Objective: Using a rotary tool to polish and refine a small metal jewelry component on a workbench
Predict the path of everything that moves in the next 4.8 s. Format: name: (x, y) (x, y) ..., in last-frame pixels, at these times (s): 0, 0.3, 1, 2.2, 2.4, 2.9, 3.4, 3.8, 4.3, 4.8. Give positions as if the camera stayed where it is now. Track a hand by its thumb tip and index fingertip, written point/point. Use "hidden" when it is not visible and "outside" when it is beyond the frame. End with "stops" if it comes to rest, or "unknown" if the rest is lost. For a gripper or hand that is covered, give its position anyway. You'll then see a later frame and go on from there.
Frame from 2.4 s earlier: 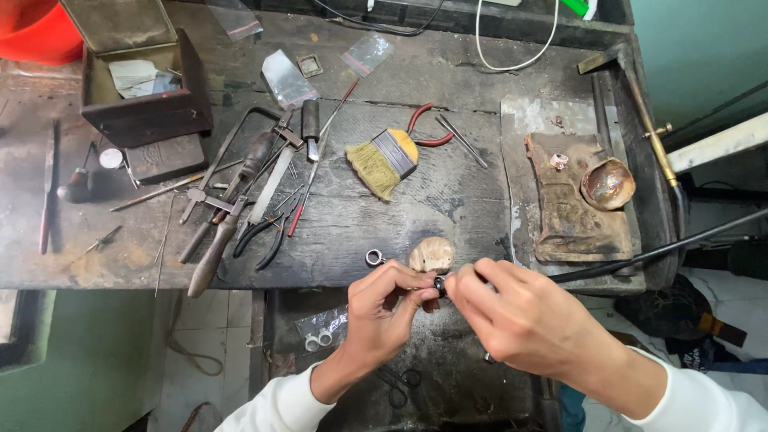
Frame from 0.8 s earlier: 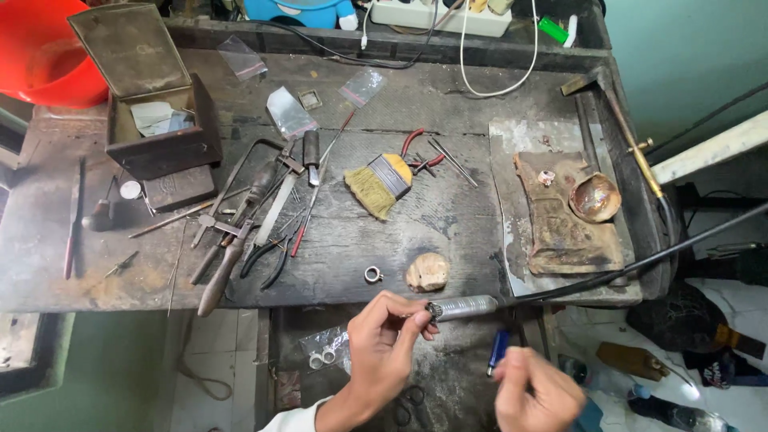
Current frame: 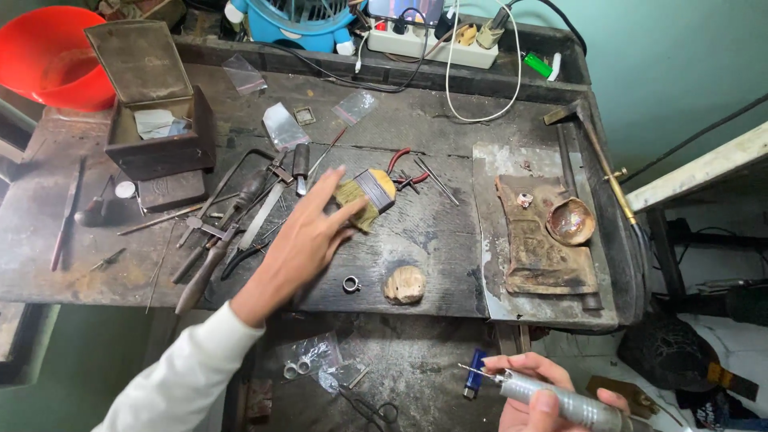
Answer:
silver rotary tool handpiece: (558, 401) (554, 392) (497, 300) (484, 301) (481, 300) (491, 290) (503, 290) (495, 296) (485, 292) (484, 289)
small metal ring: (350, 284) (350, 284) (350, 284) (350, 284) (350, 284) (350, 284) (412, 266) (419, 274) stops
white wax stick: (263, 216) (263, 216) (263, 216) (403, 272) (406, 275) (326, 210) (328, 224) stops
wide yellow paintbrush: (368, 196) (362, 170) stops
left hand: (355, 232)/(365, 197) (366, 197)/(361, 171) (264, 263)/(262, 245) (399, 291)/(395, 297) (402, 296)/(397, 299) (336, 244)/(329, 211) (412, 262)/(413, 252) (412, 266)/(417, 266) (413, 268)/(409, 268) (414, 264)/(407, 265)
right hand: (552, 394)/(589, 391) (543, 384)/(552, 364) (485, 298)/(519, 295) (479, 305)/(507, 289) (475, 302)/(504, 287) (483, 291)/(510, 280) (496, 293)/(525, 287) (487, 298)/(520, 292) (475, 294)/(507, 290) (474, 288)/(504, 285)

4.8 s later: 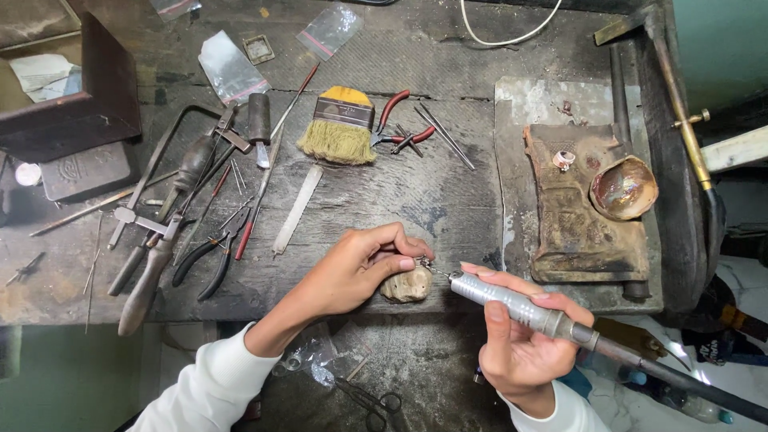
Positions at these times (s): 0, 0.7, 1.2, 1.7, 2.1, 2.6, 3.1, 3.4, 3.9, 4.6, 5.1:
silver rotary tool handpiece: (509, 305) (506, 307) (504, 303) (509, 302) (527, 316) (533, 318) (526, 310) (522, 306) (508, 308) (504, 308) (501, 309)
left hand: (414, 260)/(404, 264) (413, 260)/(403, 264) (415, 261)/(405, 263) (417, 262)/(407, 265) (413, 259)/(408, 263) (410, 259)/(411, 242) (408, 261)/(407, 244) (407, 260)/(407, 243) (412, 261)/(407, 265) stops
right hand: (495, 302)/(538, 303) (480, 303)/(530, 303) (479, 304)/(533, 298) (478, 300)/(529, 293) (510, 312)/(561, 314) (520, 317)/(567, 317) (514, 308)/(560, 311) (511, 308)/(555, 306) (498, 307)/(540, 300) (480, 310)/(515, 298) (474, 308)/(509, 297)

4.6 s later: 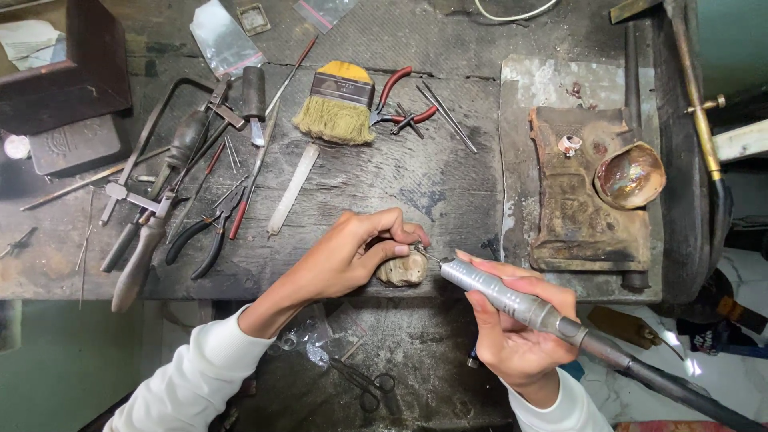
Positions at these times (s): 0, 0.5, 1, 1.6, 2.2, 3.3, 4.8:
silver rotary tool handpiece: (498, 294) (495, 295) (497, 294) (499, 293) (512, 302) (499, 294) (530, 295)
small metal ring: (420, 247) (419, 248) (420, 249) (420, 249) (416, 245) (422, 248) (404, 229)
left hand: (409, 246)/(397, 251) (409, 246)/(397, 251) (408, 246)/(395, 249) (409, 246)/(398, 251) (407, 243)/(406, 245) (410, 248)/(400, 253) (396, 227)/(407, 216)
right hand: (474, 296)/(510, 284) (468, 293)/(504, 283) (469, 295)/(504, 281) (469, 291)/(504, 280) (490, 300)/(533, 292) (469, 293)/(501, 281) (519, 294)/(555, 281)

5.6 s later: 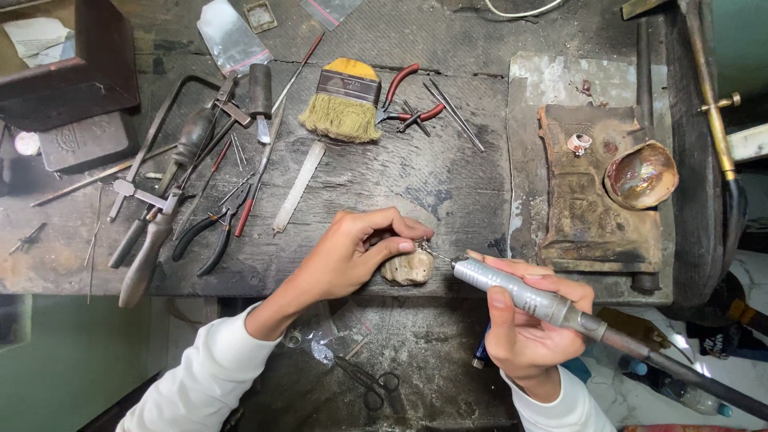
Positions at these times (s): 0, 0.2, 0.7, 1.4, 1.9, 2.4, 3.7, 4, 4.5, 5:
silver rotary tool handpiece: (512, 290) (509, 291) (506, 279) (506, 284) (543, 300) (544, 287) (538, 284) stops
small metal ring: (424, 245) (424, 245) (423, 246) (422, 244) (417, 239) (409, 236) (406, 225) (406, 226) (409, 227) (413, 237)
left hand: (413, 242)/(412, 246) (413, 245)/(412, 245) (412, 246)/(403, 251) (413, 246)/(404, 253) (412, 246)/(424, 220) (411, 249)/(414, 223) (398, 225)/(409, 217) (398, 227)/(408, 219) (401, 230)/(411, 222) (409, 243)/(420, 228)
right hand: (497, 290)/(533, 281) (493, 289)/(531, 282) (478, 277)/(517, 266) (473, 279)/(512, 271) (528, 295)/(580, 296) (533, 283)/(584, 284) (530, 283)/(580, 280) stops

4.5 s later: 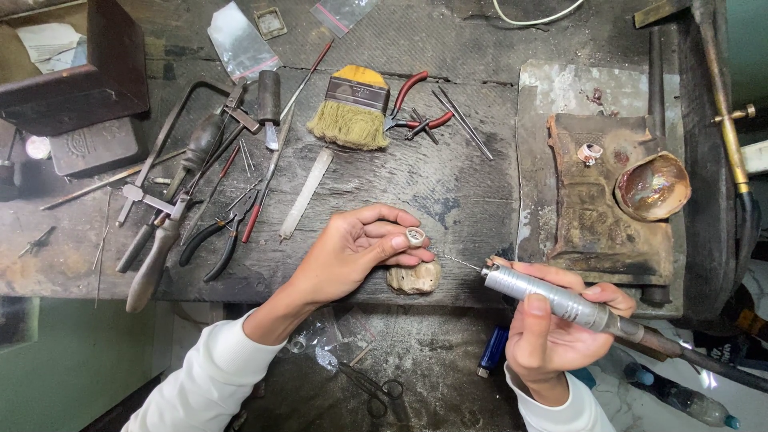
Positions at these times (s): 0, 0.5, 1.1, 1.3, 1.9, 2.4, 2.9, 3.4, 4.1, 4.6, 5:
silver rotary tool handpiece: (546, 299) (543, 298) (527, 298) (522, 298) (516, 298) (516, 299) (516, 299) (514, 298) (515, 306) stops
small metal ring: (415, 236) (419, 246) (427, 254) stops
left hand: (407, 239)/(417, 231) (415, 252)/(427, 238) (416, 254)/(430, 242) (419, 255)/(422, 251) (419, 255)/(417, 256) stops
right hand: (536, 297)/(587, 295) (534, 298)/(583, 296) (514, 293)/(567, 294) (507, 293)/(559, 297) (499, 293)/(554, 297) (499, 290)/(553, 297) (500, 290)/(554, 296) (497, 293)/(550, 294) (486, 293)/(540, 297) stops

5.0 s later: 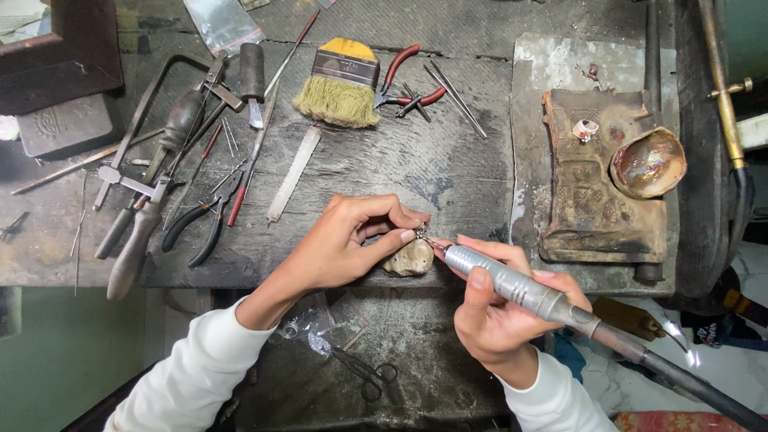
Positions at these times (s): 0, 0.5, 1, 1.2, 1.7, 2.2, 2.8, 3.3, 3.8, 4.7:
silver rotary tool handpiece: (506, 282) (501, 284) (502, 286) (500, 285) (500, 284) (499, 281) (530, 297) (542, 275) (513, 284) (506, 279)
right hand: (479, 270)/(537, 276) (467, 267)/(494, 257) (463, 270)/(484, 255) (463, 269)/(482, 251) (460, 268)/(482, 250) (456, 265)/(478, 246) (492, 284)/(533, 276) (517, 278)/(586, 254) (495, 281)/(539, 282) (475, 276)/(521, 267)

